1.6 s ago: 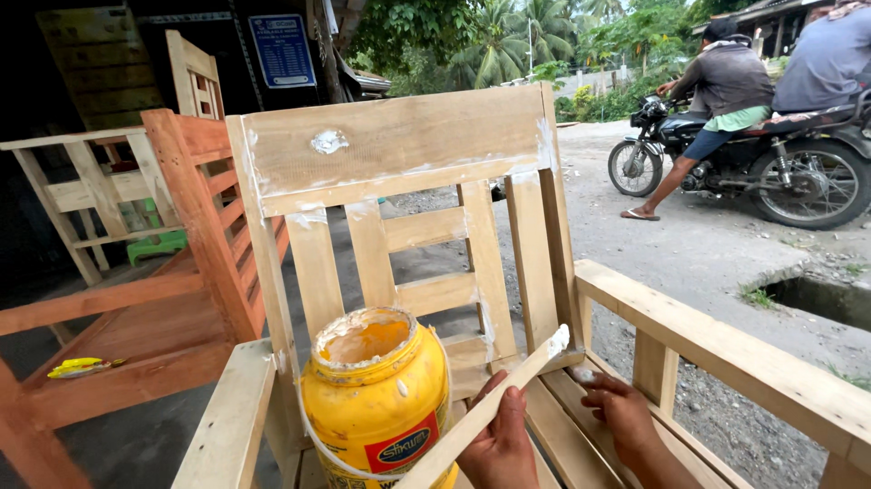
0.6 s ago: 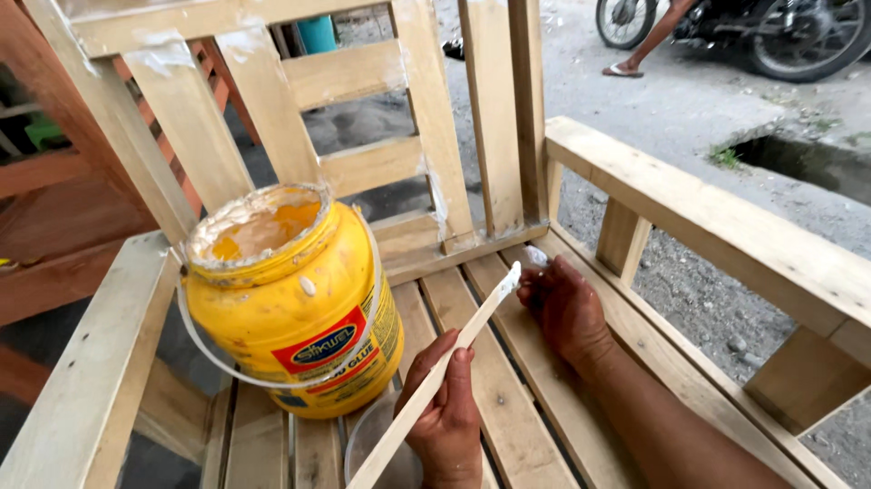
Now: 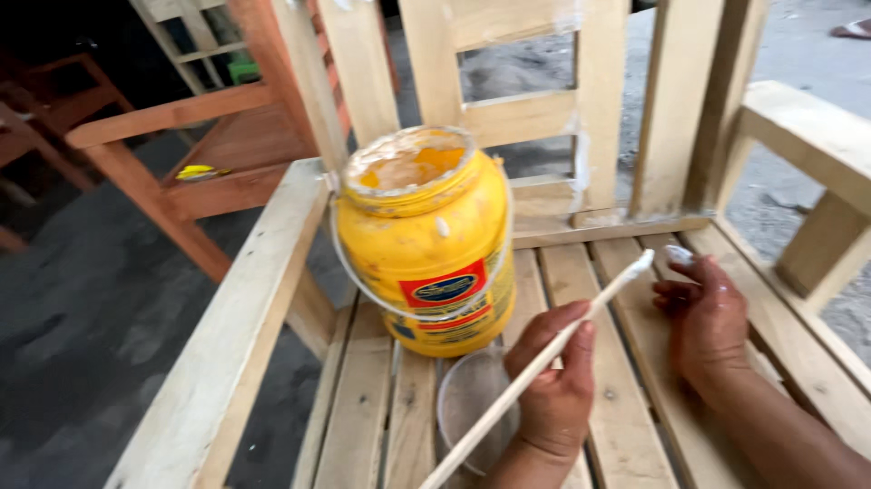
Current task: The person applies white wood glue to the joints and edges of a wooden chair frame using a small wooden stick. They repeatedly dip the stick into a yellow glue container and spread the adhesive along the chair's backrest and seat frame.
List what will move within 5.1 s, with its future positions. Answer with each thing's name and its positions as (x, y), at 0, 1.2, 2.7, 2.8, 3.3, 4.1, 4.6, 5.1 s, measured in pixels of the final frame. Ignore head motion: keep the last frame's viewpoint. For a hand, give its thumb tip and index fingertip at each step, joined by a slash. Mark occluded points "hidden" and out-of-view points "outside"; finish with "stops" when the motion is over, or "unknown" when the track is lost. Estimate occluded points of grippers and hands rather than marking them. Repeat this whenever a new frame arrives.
flat wooden glue stick: (504, 402) (529, 449) outside outside outside outside outside outside
left hand: (589, 324)/(585, 309) (603, 319)/(602, 303) outside outside outside outside/(402, 473) (375, 488)/(353, 466) (365, 450)/(339, 435)
right hand: (709, 261)/(682, 258) (674, 232)/(660, 221) (690, 426)/(655, 392) (699, 417)/(667, 386) (667, 407)/(644, 372) (578, 325)/(549, 296) (517, 312)/(485, 290) (506, 302)/(481, 287)

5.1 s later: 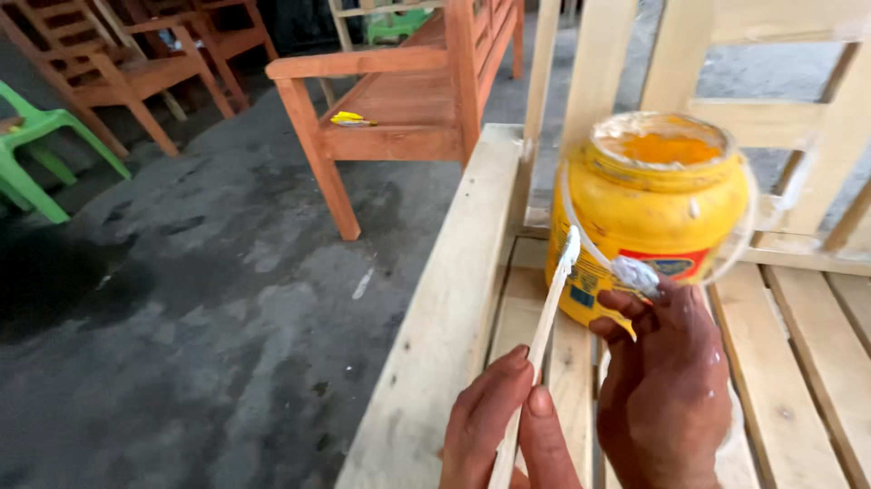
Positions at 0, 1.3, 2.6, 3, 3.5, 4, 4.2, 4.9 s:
flat wooden glue stick: (512, 428) hidden hidden outside outside (326, 427) (358, 383) (615, 264)
left hand: (534, 389)/(518, 369) outside outside outside outside/(390, 474) (363, 377)/(366, 369) (417, 320)/(416, 302) (673, 201)/(661, 198)
right hand: (686, 298)/(651, 279) outside outside outside/(557, 443) (689, 446)/(610, 364) (585, 386)/(540, 320) (589, 352)/(554, 288) (772, 258)/(743, 185)

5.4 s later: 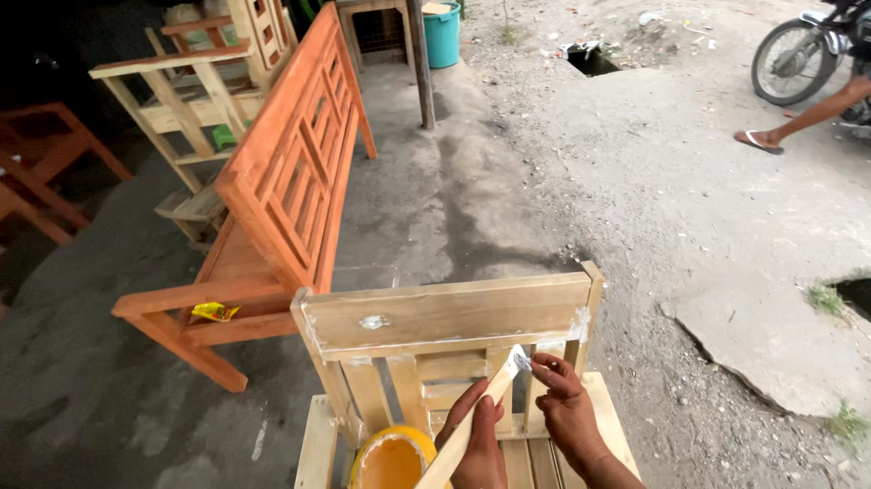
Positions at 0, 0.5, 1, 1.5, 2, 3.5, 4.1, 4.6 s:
flat wooden glue stick: (455, 448) (473, 406) (477, 391) (470, 392) (471, 396) (459, 396) stops
left hand: (485, 402)/(481, 386) (516, 361)/(513, 348) (513, 353)/(510, 340) (508, 352)/(505, 340) (512, 357)/(512, 343) (520, 339)/(521, 329) (518, 342)/(520, 334) (526, 344)/(525, 332)
right hand: (542, 405)/(528, 365) (594, 329)/(598, 292) (616, 319)/(585, 286) (615, 285)/(596, 281) (611, 288)/(577, 280) (596, 337)/(584, 294) (598, 339)/(589, 298) (600, 346)/(583, 308)

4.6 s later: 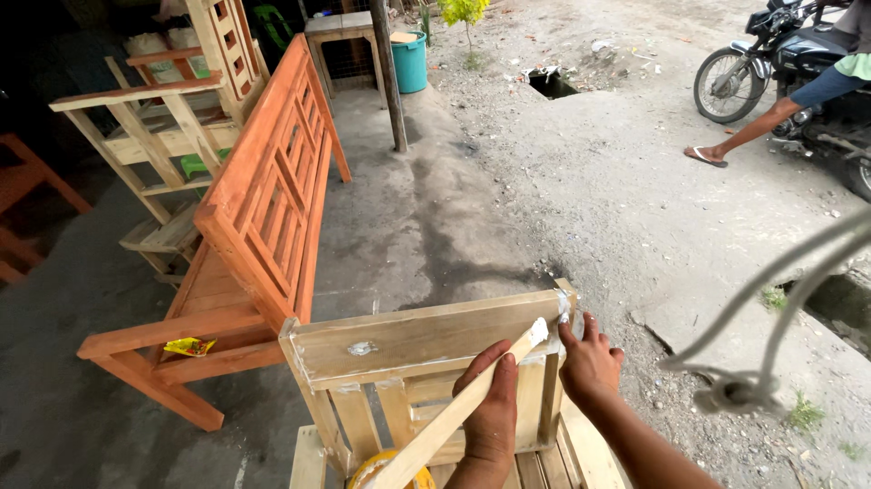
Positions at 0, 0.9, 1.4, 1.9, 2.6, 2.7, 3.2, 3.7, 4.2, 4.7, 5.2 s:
right hand: (580, 356)/(561, 321) (588, 359)/(570, 325) (584, 367)/(567, 326) (583, 365)/(564, 324) (581, 369)/(567, 324) (579, 368)/(565, 323) (558, 369)/(557, 327) (563, 374)/(561, 330) (567, 378)/(562, 328) (565, 370)/(566, 333) (582, 363)/(573, 318)

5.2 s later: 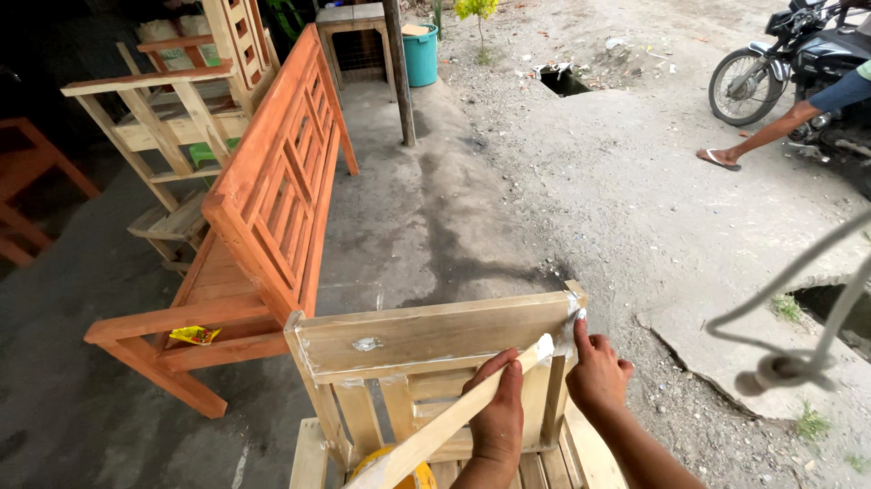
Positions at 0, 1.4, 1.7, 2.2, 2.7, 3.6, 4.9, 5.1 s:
flat wooden glue stick: (446, 422) (452, 424) (452, 423) (452, 422) (451, 424) (439, 425) (436, 433) (433, 436)
right hand: (587, 365)/(579, 320) (565, 355)/(575, 312) (588, 351)/(582, 316) (584, 318)/(570, 291) (593, 325)/(571, 291) (567, 345)/(575, 315) (558, 381)/(566, 353) (559, 388)/(565, 361)

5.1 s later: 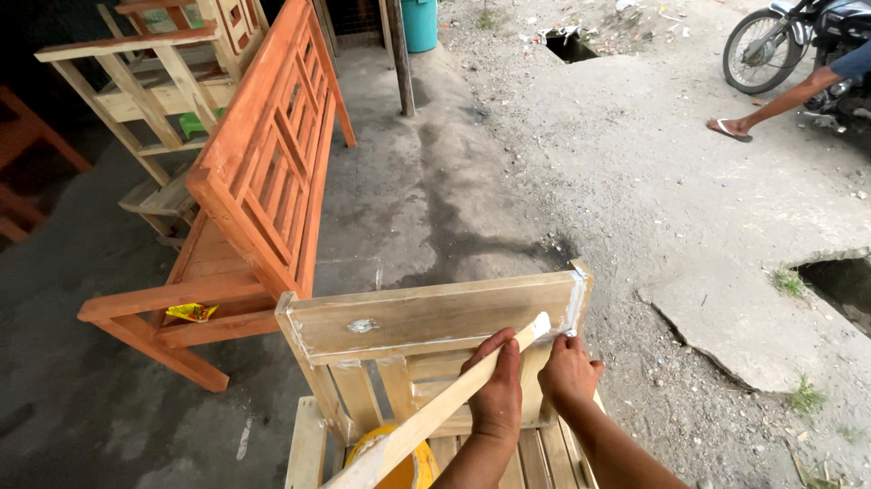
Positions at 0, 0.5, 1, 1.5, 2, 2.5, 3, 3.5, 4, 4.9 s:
flat wooden glue stick: (431, 414) (421, 418) (420, 421) (416, 420) (414, 418) (399, 424) (399, 428) (394, 473) outside outside
left hand: (513, 342)/(513, 335) (503, 345)/(504, 336) (502, 347)/(503, 339) (494, 347)/(496, 338) (491, 346)/(492, 339) (471, 349)/(472, 340) (470, 352)/(470, 343) (482, 379)/(478, 368) (488, 418)/(482, 402) outside
right hand: (559, 365)/(565, 338) (565, 376)/(572, 353) (563, 374)/(564, 354) (556, 379)/(555, 350) (541, 373)/(541, 343) (528, 372)/(526, 343) (534, 376)/(530, 347) (590, 377)/(576, 357) (563, 394)/(548, 377) (592, 480)/(575, 466)

